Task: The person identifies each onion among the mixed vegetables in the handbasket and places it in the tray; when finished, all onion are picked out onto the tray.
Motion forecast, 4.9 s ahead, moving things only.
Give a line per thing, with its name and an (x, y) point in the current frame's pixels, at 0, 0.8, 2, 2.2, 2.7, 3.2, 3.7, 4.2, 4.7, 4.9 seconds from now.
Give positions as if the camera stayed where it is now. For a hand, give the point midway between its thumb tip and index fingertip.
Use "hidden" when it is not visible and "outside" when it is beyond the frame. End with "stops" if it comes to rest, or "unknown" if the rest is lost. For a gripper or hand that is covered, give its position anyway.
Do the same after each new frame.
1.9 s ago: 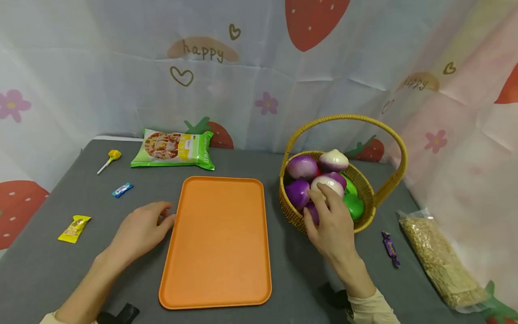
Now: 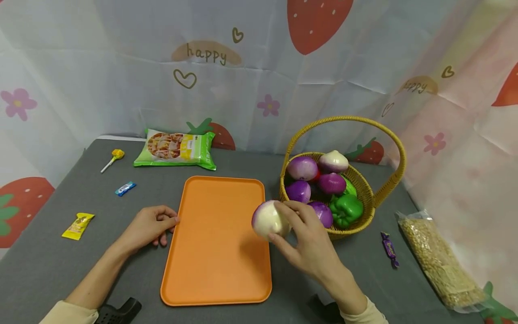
white and purple onion: (270, 221) (251, 248) (243, 247) (249, 246) (244, 247) stops
white and purple onion: (333, 162) (333, 162) (333, 162) (333, 162) (333, 162) (333, 162) (327, 162) (329, 161) (306, 211) (289, 240)
right hand: (268, 216) (246, 244) (243, 241) (249, 235) (294, 183) (324, 146) (322, 154) (323, 158) (304, 210) (288, 237)

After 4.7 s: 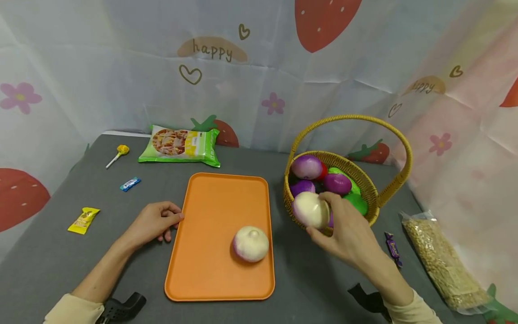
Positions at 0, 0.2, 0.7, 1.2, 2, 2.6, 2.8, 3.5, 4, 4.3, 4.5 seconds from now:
white and purple onion: (311, 210) (294, 238) (275, 240) (261, 232) (257, 236) stops
right hand: (308, 209) (292, 235) (272, 239) (260, 230) (255, 233) (255, 233) (255, 233) (284, 189) (300, 156) (294, 163) (298, 164)

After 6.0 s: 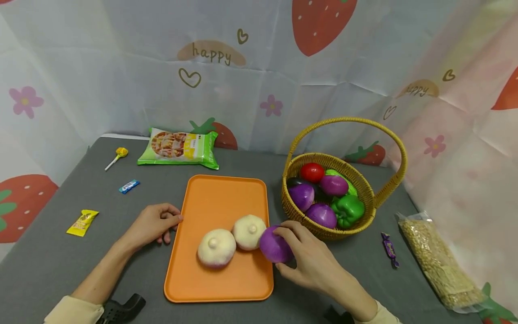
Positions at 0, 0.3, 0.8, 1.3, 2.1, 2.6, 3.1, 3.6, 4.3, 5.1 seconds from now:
light purple onion: (276, 244) (264, 239) (253, 239) (254, 239) (254, 238) (254, 238) (255, 236) (228, 242) stops
right hand: (271, 242) (258, 238) (248, 239) (248, 237) (249, 235) (249, 235) (251, 230) (285, 192) (293, 189) (294, 191)

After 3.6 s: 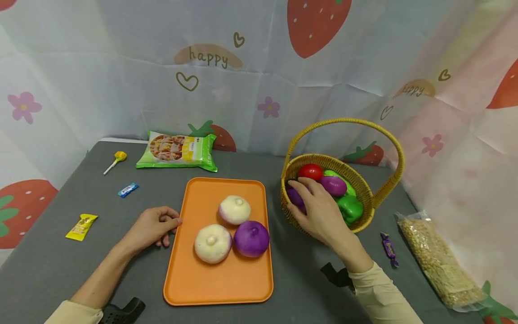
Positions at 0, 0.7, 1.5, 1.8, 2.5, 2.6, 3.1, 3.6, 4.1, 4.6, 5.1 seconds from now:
dark purple onion: (295, 196) (297, 196) (298, 194) (285, 221) (270, 242) (265, 242) (255, 242) (254, 235) stops
right hand: (283, 193) (291, 190) (292, 192) (281, 215) (263, 237) (260, 237) (253, 238) (253, 231) (254, 229) (256, 226) (300, 188)

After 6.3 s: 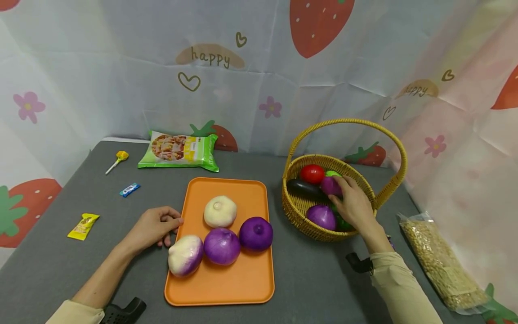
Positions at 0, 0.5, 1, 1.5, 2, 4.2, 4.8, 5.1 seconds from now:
magenta onion: (331, 185) (320, 188) (292, 212) (280, 239) (269, 254) (256, 255) stops
right hand: (323, 184) (311, 188) (287, 212) (272, 236) (264, 252) (252, 248) (255, 240) (256, 245)

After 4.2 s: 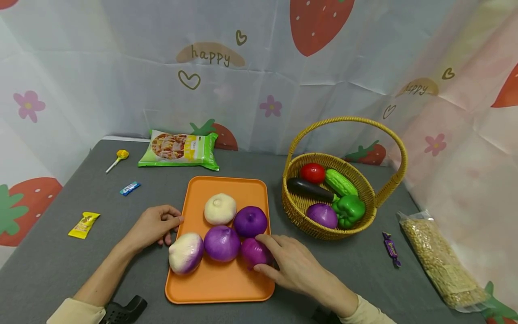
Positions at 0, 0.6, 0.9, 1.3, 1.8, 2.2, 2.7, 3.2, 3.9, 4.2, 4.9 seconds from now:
magenta onion: (256, 253) (257, 251) (257, 250) (255, 247) (255, 241) stops
right hand: (252, 246) (255, 238) (256, 243) (257, 242) (257, 237) (257, 233) (255, 237) (258, 234) (315, 195) (311, 200) (310, 206)

